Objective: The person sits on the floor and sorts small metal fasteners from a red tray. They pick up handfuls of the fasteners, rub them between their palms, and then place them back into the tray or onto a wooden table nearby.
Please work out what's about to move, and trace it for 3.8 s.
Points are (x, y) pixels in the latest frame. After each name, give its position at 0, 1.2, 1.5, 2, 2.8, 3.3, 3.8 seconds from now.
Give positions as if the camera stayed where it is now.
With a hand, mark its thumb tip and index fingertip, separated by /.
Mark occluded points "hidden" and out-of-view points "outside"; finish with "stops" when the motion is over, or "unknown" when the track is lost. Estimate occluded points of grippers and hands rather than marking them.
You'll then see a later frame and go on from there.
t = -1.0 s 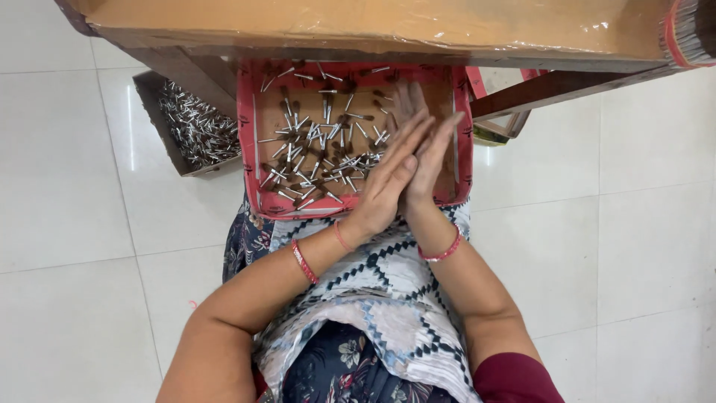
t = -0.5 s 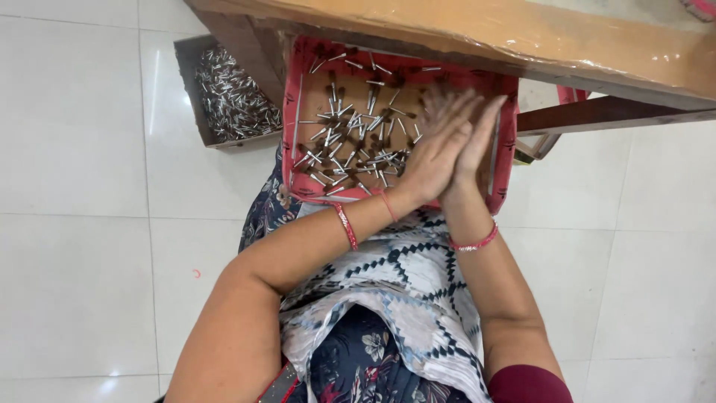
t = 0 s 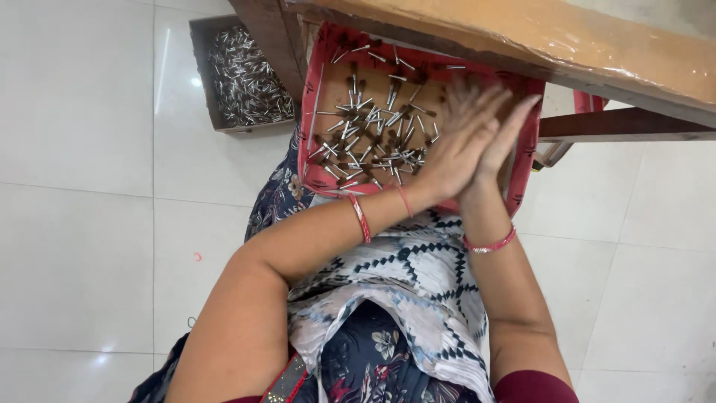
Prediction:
red cardboard tray: (421, 114) (421, 114) (421, 114) (419, 121) (422, 149) (422, 155) (419, 159)
handful of small metal fasteners: (478, 151) (455, 141) (465, 146) hidden hidden hidden hidden
left hand: (486, 113)/(493, 84) (486, 107)/(493, 83) (485, 115)/(493, 90) (330, 111)/(335, 102) (336, 146)/(336, 119) (333, 190)/(337, 176) (382, 213)/(383, 201)
right hand: (515, 110)/(480, 79) (505, 118)/(472, 94) (507, 112)/(473, 88) (430, 219)/(432, 199) (410, 234)/(414, 208) (399, 229)/(402, 204) (399, 219)/(399, 207)

